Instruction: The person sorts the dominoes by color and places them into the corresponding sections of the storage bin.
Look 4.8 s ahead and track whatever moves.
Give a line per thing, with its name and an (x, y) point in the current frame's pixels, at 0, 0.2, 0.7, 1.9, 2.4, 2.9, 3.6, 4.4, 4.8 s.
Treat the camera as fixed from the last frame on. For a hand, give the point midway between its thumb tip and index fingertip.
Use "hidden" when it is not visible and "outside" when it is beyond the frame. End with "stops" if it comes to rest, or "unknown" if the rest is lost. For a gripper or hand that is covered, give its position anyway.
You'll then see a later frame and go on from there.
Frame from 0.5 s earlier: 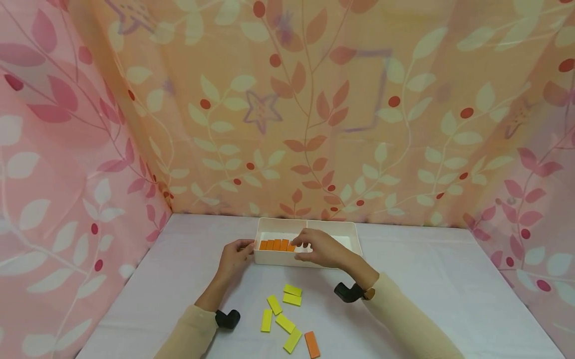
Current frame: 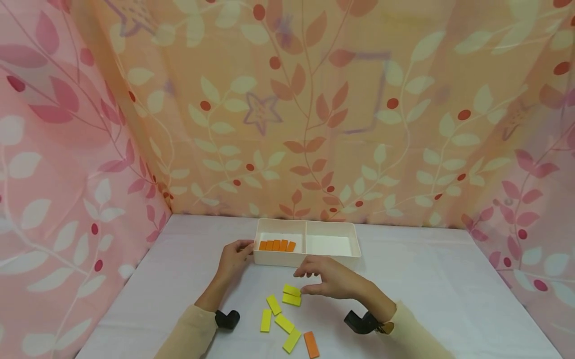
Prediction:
orange domino: (312, 344) (312, 344) (312, 344) (311, 346) (311, 346) (311, 346) (314, 344) (317, 322) (320, 308)
right hand: (296, 288) (297, 304) (302, 344) (301, 358) outside outside (306, 356) (312, 329) (315, 314)

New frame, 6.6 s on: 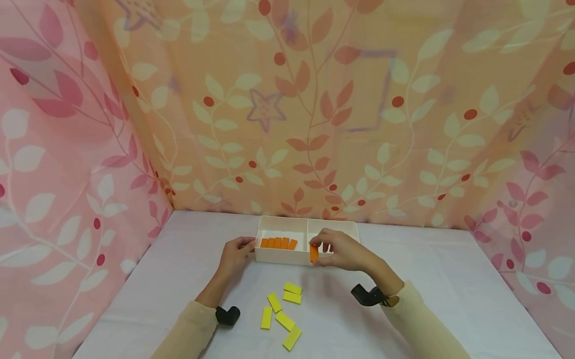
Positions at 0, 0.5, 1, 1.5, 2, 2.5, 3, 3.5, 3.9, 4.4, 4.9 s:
orange domino: (314, 252) (311, 241) (304, 230) (296, 226) (293, 226) (292, 230) (292, 237) (291, 244) (296, 246) (300, 246) (300, 246)
right hand: (310, 258) (308, 245) (300, 235) (292, 232) (290, 233) (288, 235) (289, 242) (294, 246) (294, 245) (287, 242) (287, 243)

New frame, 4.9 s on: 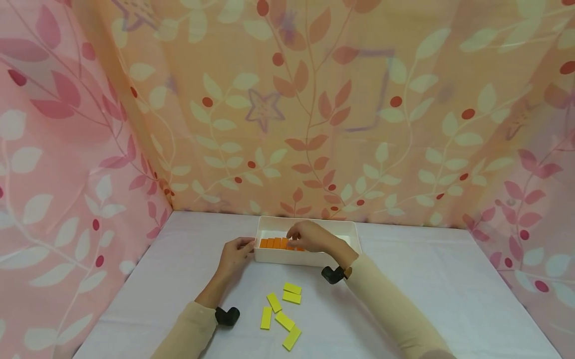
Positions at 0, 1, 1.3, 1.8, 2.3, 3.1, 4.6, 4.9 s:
right hand: (286, 243) (303, 242) (317, 239) (337, 239) (354, 240) (361, 246) stops

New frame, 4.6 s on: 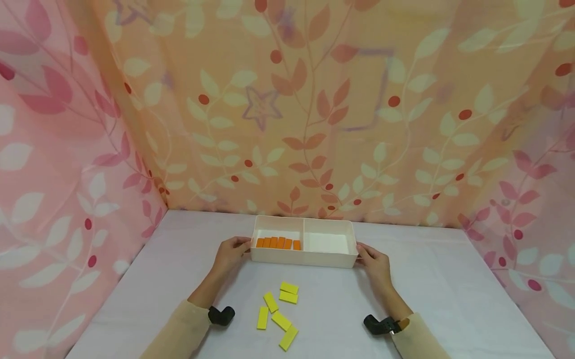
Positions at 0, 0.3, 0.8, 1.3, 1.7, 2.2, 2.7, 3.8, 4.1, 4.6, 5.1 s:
yellow domino: (262, 317) (262, 317) (262, 317) (262, 317) (262, 317) (263, 319) (262, 321) (263, 315) (263, 320) (258, 332) (259, 333)
left hand: (249, 243) (248, 244) (269, 272) (271, 317) (268, 325) (263, 328) (261, 331) (265, 323) (263, 325) (262, 332) (258, 341)

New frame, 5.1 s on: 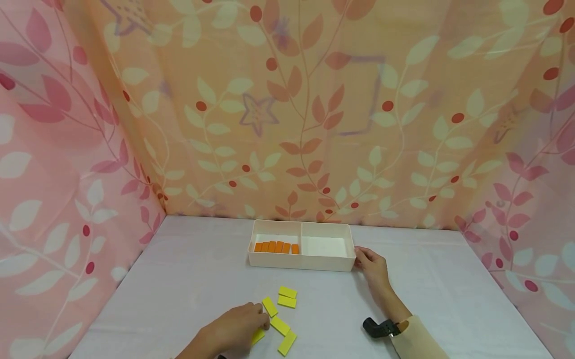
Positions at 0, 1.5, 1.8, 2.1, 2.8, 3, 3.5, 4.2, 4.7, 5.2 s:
yellow domino: (257, 337) (260, 334) (260, 335) (259, 331) (262, 303) (262, 297) (263, 284) (270, 265) (271, 252) (279, 245)
left hand: (256, 345) (259, 340) (260, 341) (260, 339) (264, 308) (264, 303) (265, 289) (271, 269) (273, 255) (281, 247)

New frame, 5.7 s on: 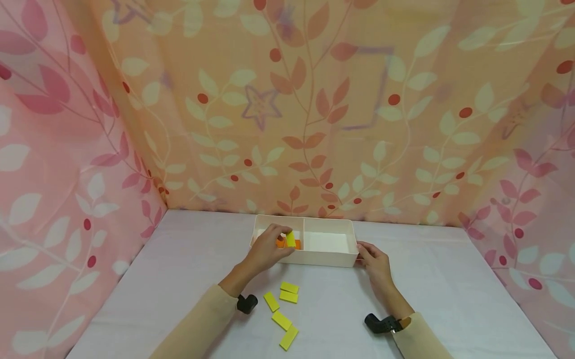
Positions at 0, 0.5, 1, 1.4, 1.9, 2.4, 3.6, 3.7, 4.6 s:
yellow domino: (290, 239) (299, 235) (308, 233) (311, 237) (313, 240) (312, 243) stops
left hand: (292, 242) (300, 238) (309, 237) (313, 239) (313, 242) (310, 245) (301, 256) (300, 258) (279, 287)

